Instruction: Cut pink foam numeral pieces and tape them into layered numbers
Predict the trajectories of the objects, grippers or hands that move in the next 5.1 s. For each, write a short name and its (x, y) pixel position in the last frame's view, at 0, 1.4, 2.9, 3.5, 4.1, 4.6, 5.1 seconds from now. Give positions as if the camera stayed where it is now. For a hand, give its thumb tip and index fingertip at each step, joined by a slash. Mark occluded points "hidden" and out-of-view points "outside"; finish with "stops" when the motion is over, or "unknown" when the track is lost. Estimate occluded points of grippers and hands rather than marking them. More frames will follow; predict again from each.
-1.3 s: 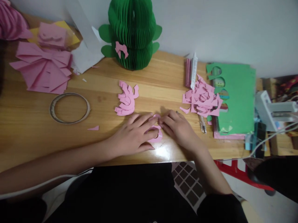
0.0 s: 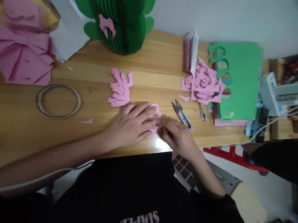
pink foam numeral 8: (154, 118) (154, 119) (155, 124) (155, 124) (156, 124) (151, 118) (150, 118)
left hand: (151, 129)/(156, 122) (150, 129)/(154, 124) (155, 131)/(154, 124) (156, 130)/(154, 123) (156, 131)/(154, 123) (147, 129)/(153, 121) (135, 117)/(138, 121)
right hand: (163, 129)/(157, 127) (161, 127)/(160, 130) (35, 34)/(42, 29) (38, 45)/(42, 38) (3, 18)/(44, 42) (187, 86)/(181, 107) (163, 132)/(160, 124)

